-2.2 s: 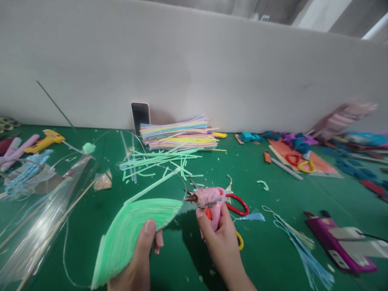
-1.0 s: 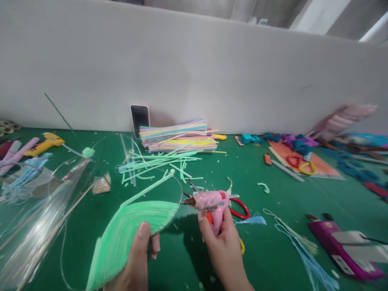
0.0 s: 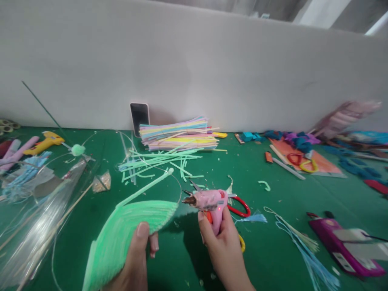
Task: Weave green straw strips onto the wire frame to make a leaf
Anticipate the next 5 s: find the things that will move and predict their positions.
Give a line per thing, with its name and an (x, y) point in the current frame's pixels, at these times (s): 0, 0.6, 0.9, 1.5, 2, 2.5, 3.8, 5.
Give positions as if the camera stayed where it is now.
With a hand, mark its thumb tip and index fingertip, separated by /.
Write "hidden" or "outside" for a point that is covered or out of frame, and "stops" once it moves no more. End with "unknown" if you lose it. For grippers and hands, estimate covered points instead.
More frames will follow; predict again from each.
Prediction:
green woven leaf on wire frame: (121, 234) (122, 233) (123, 233) (123, 233) (123, 232) (123, 233) (127, 228) (147, 228)
pink hot glue gun: (212, 203) (210, 203) (211, 203) (211, 203) (211, 203) (211, 203) (212, 202) (225, 176)
left hand: (146, 220)/(150, 252) (142, 218)/(147, 252) (144, 217)/(149, 251) (146, 218)/(151, 250) (143, 218)/(147, 251) (145, 216)/(151, 252) (158, 220)/(159, 249) (169, 227)/(166, 243)
right hand: (200, 212)/(204, 206) (198, 213)/(203, 208) (199, 212)/(205, 209) (199, 213)/(205, 209) (200, 212)/(206, 212) (200, 212)/(206, 212) (200, 210)/(207, 210) (208, 198)/(203, 199)

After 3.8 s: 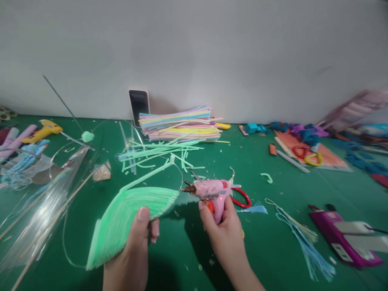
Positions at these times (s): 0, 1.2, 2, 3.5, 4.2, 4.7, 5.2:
green woven leaf on wire frame: (126, 217) (146, 217) (144, 214) (144, 216) (133, 216) (139, 214) (143, 204)
pink hot glue gun: (213, 192) (230, 164) stops
left hand: (158, 209)/(158, 237) (169, 216)/(166, 231) (161, 207)/(160, 235) (163, 219)/(168, 208) (166, 213)/(166, 207) (170, 212)/(170, 209) (163, 200)/(161, 194)
right hand: (201, 200)/(208, 200) (209, 188)/(205, 189) (228, 232)/(217, 234) (188, 220)/(188, 218) (180, 225)/(180, 225) (181, 226)/(188, 236) (180, 234)/(184, 213)

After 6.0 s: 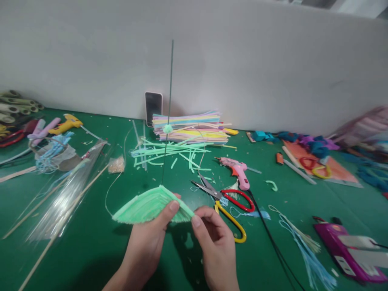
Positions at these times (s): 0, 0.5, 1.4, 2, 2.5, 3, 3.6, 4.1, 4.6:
green woven leaf on wire frame: (155, 205) (159, 204) (191, 198) (204, 185) (214, 193) (188, 147) (172, 140) (173, 135) (179, 139)
scissors with red and yellow handles: (221, 199) (221, 199) (221, 199) (221, 199) (221, 199) (221, 199) (239, 200) (229, 206) (215, 213)
left hand: (175, 198)/(172, 195) (175, 198)/(173, 186) (157, 200)/(176, 182) (142, 191)/(130, 174) (210, 183)/(203, 187) (188, 152)/(188, 150) (179, 150)/(179, 144) (180, 138)/(185, 141) (189, 145)/(193, 142)
right hand: (194, 213)/(194, 217) (202, 208)/(197, 215) (232, 195)/(227, 203) (232, 171)/(225, 178) (215, 149)/(202, 150) (236, 221)/(228, 196) (243, 216)/(235, 191) unknown

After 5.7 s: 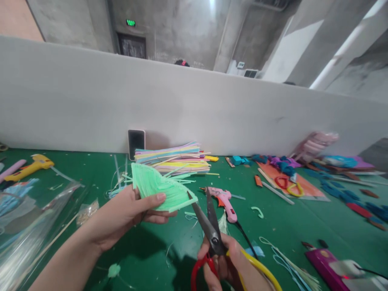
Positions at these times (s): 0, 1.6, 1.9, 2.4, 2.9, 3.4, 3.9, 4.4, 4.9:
green woven leaf on wire frame: (159, 187) (152, 191) (146, 187) (149, 193) (154, 197) (152, 194) (155, 196) (159, 200) (168, 222)
scissors with red and yellow handles: (221, 251) (221, 273) (219, 247) (195, 249) stops
left hand: (168, 196)/(173, 196) (159, 197)/(158, 204) (153, 199)/(156, 203) (158, 207)/(161, 208) (161, 212)/(170, 204) (162, 210)/(169, 200) (161, 215)/(167, 207) (163, 222)/(168, 214) (173, 243)/(173, 237)
right hand: (228, 239)/(199, 256) (218, 267)/(210, 285) (197, 274)/(209, 237) (193, 230)/(186, 225) (187, 233)/(191, 235) (182, 224)/(184, 232) (184, 217)/(185, 227) (191, 209)/(192, 228) (178, 230)/(177, 227)

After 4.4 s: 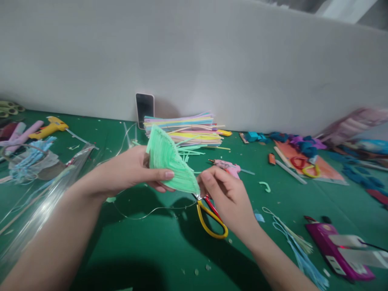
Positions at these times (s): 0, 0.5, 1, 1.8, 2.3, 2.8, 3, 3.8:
green woven leaf on wire frame: (170, 162) (179, 182) (185, 185) (177, 191) (162, 190) (163, 197) (164, 196) (179, 202)
scissors with red and yellow handles: (205, 206) (205, 206) (205, 206) (205, 206) (204, 203) (219, 196) (224, 205) (216, 227)
left hand: (174, 181)/(179, 175) (184, 198)/(183, 194) (193, 205)/(197, 199) (180, 199)/(176, 195) (172, 185)/(157, 183) (172, 186)/(169, 166) (174, 186)/(170, 168) (191, 197)/(172, 195)
right hand: (203, 172)/(202, 190) (189, 189)/(187, 187) (195, 183)/(189, 180) (231, 165)/(226, 169) (216, 215)/(209, 192) (257, 216)/(212, 193) (244, 218)/(207, 198) (221, 240)/(196, 226)

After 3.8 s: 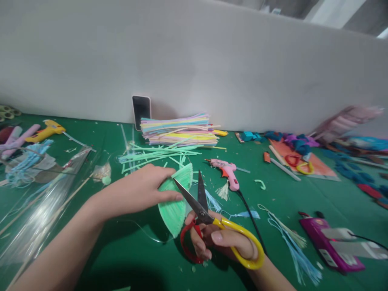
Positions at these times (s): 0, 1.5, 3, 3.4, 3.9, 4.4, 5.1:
green woven leaf on wire frame: (175, 200) (175, 213) (174, 220) (171, 212) (167, 223) (164, 220) (164, 218)
scissors with red and yellow handles: (210, 223) (216, 224) (220, 229) (221, 205) (217, 202) (201, 210) (201, 210)
left hand: (186, 195)/(167, 194) (183, 206)/(174, 202) (185, 214)/(164, 210) (169, 205)/(156, 204) (167, 215)/(151, 213) (177, 217)/(151, 212) (175, 218)/(153, 215)
right hand: (215, 235)/(191, 223) (215, 218)/(194, 233) (208, 220)/(207, 245) (218, 225)/(207, 206) (199, 217)/(211, 194) (196, 187)/(189, 185) (190, 184)/(190, 188)

